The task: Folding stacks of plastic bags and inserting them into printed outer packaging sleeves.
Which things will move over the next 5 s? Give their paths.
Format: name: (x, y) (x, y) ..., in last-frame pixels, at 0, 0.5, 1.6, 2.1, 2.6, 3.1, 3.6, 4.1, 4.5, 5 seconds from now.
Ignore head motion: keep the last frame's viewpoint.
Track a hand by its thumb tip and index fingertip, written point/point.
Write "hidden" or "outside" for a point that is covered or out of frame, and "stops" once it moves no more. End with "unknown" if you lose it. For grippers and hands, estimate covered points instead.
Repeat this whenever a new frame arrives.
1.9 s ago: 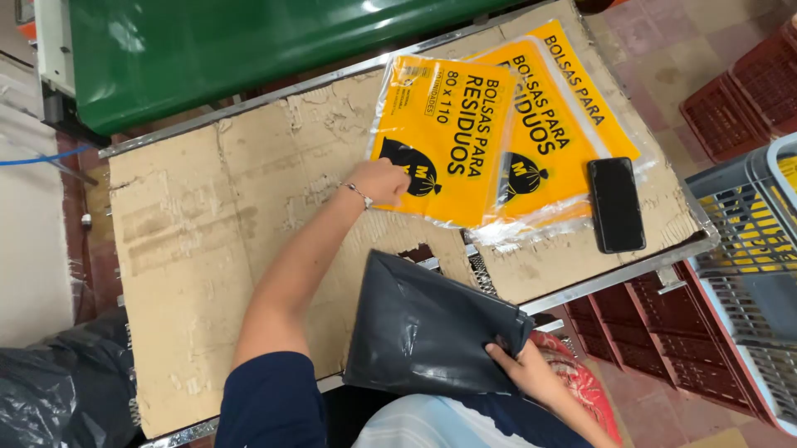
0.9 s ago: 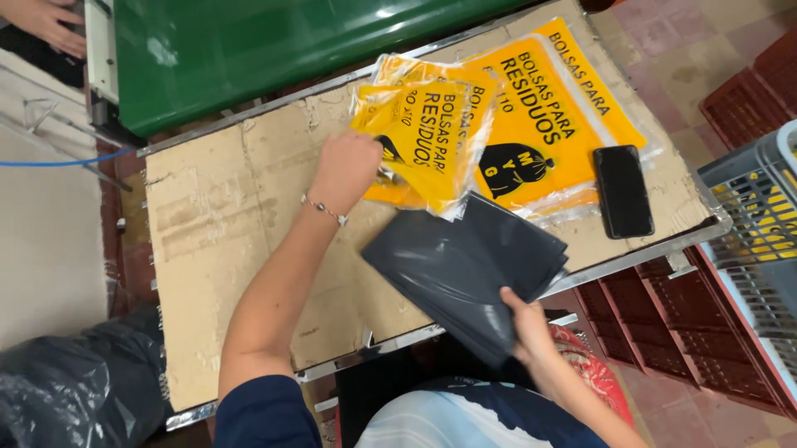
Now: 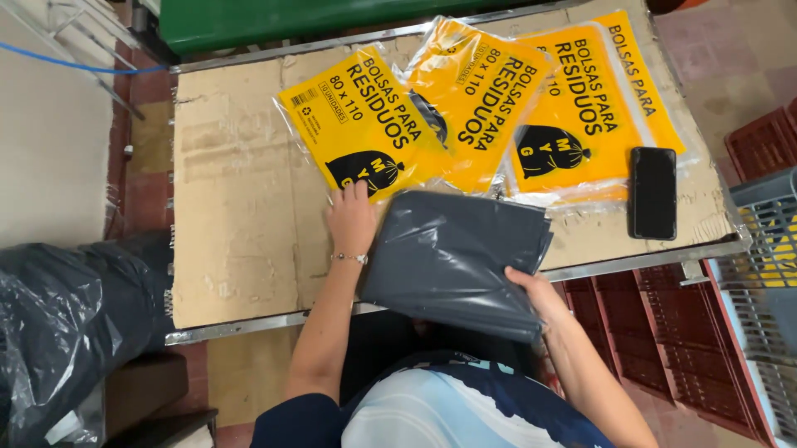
folded black plastic bags: (458, 261) (392, 260) (397, 277) hidden hidden hidden hidden hidden hidden hidden
yellow printed packaging sleeve: (359, 127) (333, 147) (384, 214) (383, 241) (633, 310) outside stops
black smartphone: (653, 193) (653, 193) (653, 193) (653, 193) (653, 193) (653, 193) (648, 189) (638, 200) (648, 198) (648, 196)
left hand: (372, 206)/(362, 188) (318, 239)/(314, 229) (336, 281)/(340, 267) (412, 343)/(413, 351) (418, 356)/(416, 355) (451, 290)/(445, 297) (533, 257)/(537, 244) (615, 246)/(619, 197) (615, 245)/(616, 198) (616, 240)/(617, 197)
right hand: (501, 271)/(502, 267) (443, 334)/(451, 345) (477, 240)/(479, 254) (435, 286)/(407, 290) (707, 334)/(695, 330) (738, 222)/(734, 222) (614, 196)/(677, 179) (678, 205)/(669, 193) (691, 204)/(681, 188) (699, 210)/(686, 189)

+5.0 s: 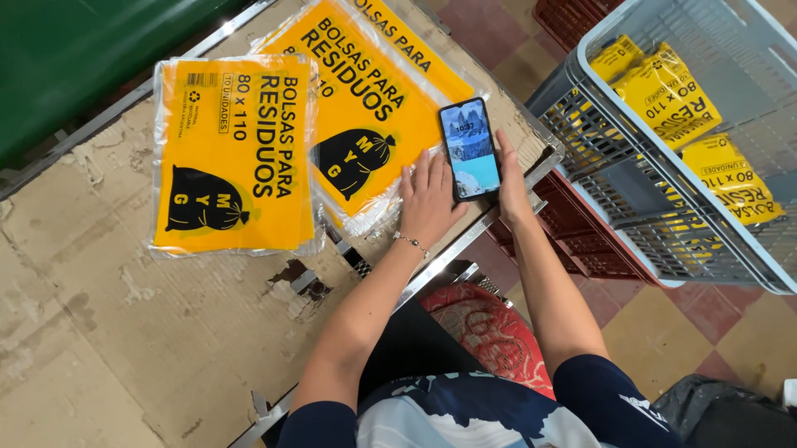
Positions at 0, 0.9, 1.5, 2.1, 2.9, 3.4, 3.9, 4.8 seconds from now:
stack of yellow printed sleeves: (234, 154) (234, 154) (242, 163) (344, 123) (320, 121) (339, 102) (338, 98) (333, 106)
black smartphone: (471, 149) (485, 149) stops
left hand: (467, 205)/(446, 165) (451, 233)/(435, 193) (281, 227)/(275, 233) (331, 225)/(302, 201) (307, 187)/(270, 166) (319, 171)/(282, 151) (293, 156)/(267, 146) (152, 349)/(152, 342)
right hand: (514, 149)/(498, 127) (496, 189)/(493, 176) (313, 219)/(329, 189) (396, 106)/(407, 82) (371, 108)/(387, 90) (390, 81)/(416, 58) (385, 86)/(391, 40) (255, 296)/(235, 252)

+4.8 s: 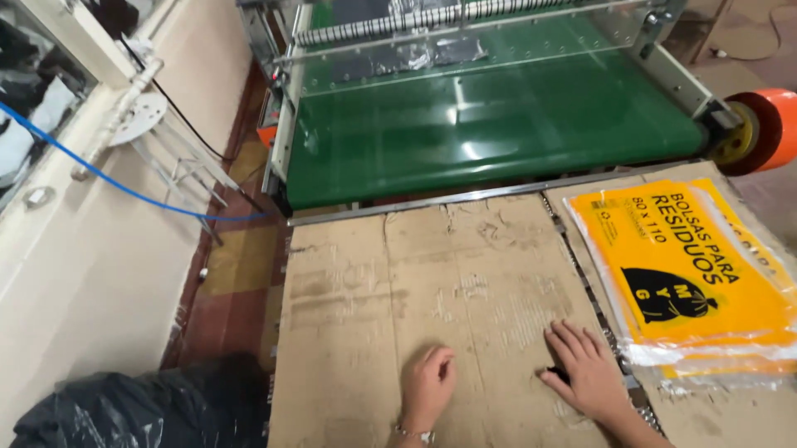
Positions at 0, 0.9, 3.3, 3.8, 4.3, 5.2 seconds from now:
left hand: (446, 364)/(453, 359) outside/(493, 385) outside/(522, 406) outside/(520, 406) outside/(537, 404) (654, 380)/(628, 339)

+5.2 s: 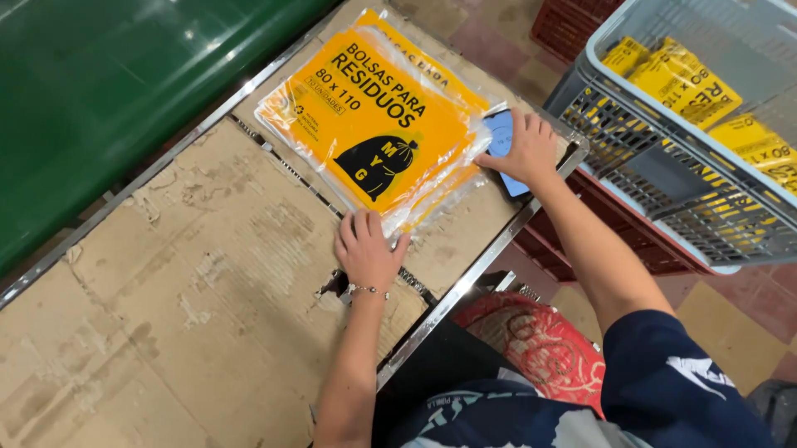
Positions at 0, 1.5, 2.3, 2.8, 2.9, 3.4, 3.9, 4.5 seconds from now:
stack of yellow printed sleeves: (371, 121) (362, 131) (353, 157) (283, 329) (271, 360) (275, 380) (267, 348) (242, 377)
black smartphone: (511, 152) (524, 164) stops
left hand: (409, 234)/(373, 214) (404, 234)/(360, 209) (333, 216)/(334, 225) (325, 398)/(327, 396) (283, 416)/(261, 415) outside/(184, 443) (201, 410)/(168, 417) (247, 417)/(246, 396)
right hand: (475, 162)/(515, 111) (422, 109)/(443, 91) (403, 148)/(404, 128) (326, 264)/(327, 264) (311, 296)/(315, 297) (289, 276)/(293, 268) (258, 350)/(219, 330) (241, 360)/(240, 350)

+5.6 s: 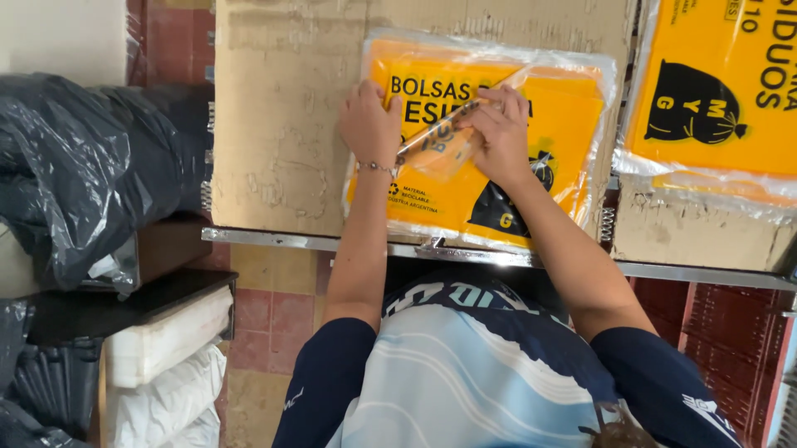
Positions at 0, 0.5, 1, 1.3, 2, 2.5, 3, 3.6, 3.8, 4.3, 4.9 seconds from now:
stack of yellow printed sleeves: (479, 147) (481, 145) (489, 146) (484, 147) (483, 149) (487, 150) (481, 139) (484, 146) (489, 149) (484, 154) (474, 169)
left hand: (394, 97)/(382, 99) (410, 111)/(409, 97) (398, 116)/(361, 88) (393, 109)/(359, 88) (414, 143)/(421, 128) (389, 102)/(362, 84) (394, 86)/(365, 68) (441, 198)/(415, 112) (437, 194)/(412, 98) (415, 111)/(408, 94) (396, 123)/(390, 126)
right hand: (458, 124)/(460, 127) (478, 124)/(471, 93) (467, 124)/(470, 135) (465, 128)/(452, 120) (467, 125)/(475, 139) (480, 129)/(449, 109) (450, 128)/(462, 130) (456, 131)/(473, 127) (469, 102)/(475, 105) (489, 92)/(492, 47) (570, 115)/(557, 81)

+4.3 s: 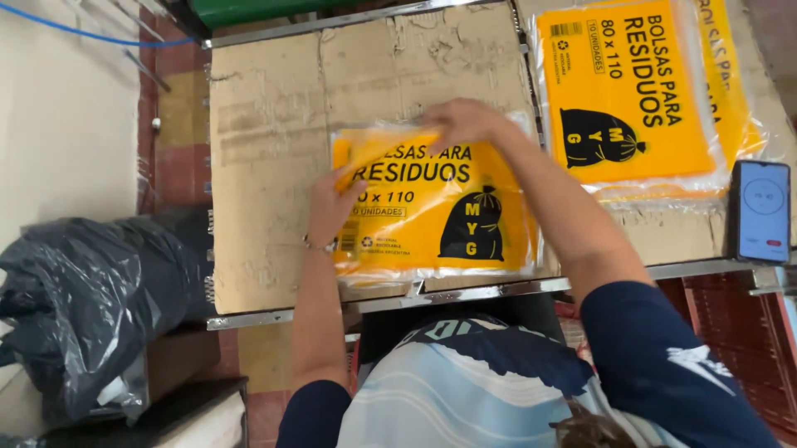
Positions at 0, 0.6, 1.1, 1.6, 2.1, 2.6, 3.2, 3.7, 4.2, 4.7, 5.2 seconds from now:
stack of yellow printed sleeves: (433, 202) (420, 211) (376, 196) (370, 194) (382, 200) (379, 204) (419, 196) (412, 194) (428, 221) (420, 178) (412, 198)
left hand: (367, 178)/(361, 168) (343, 185)/(341, 189) (305, 182)/(289, 167) (305, 181)/(284, 174) (317, 183)/(296, 176) (317, 206)/(298, 187) (344, 185)/(325, 170) (341, 182)/(318, 171) (325, 184)/(316, 162) (317, 157)/(313, 152) (333, 175)/(320, 165)
right hand: (422, 153)/(420, 122) (487, 156)/(473, 135) (477, 124)/(470, 122) (448, 199)/(446, 199) (469, 219)/(467, 217) (438, 185)/(444, 173) (485, 190)/(512, 169) (472, 162)/(488, 153) (480, 211)/(484, 212) (514, 160)/(508, 149) (491, 152)/(501, 137)

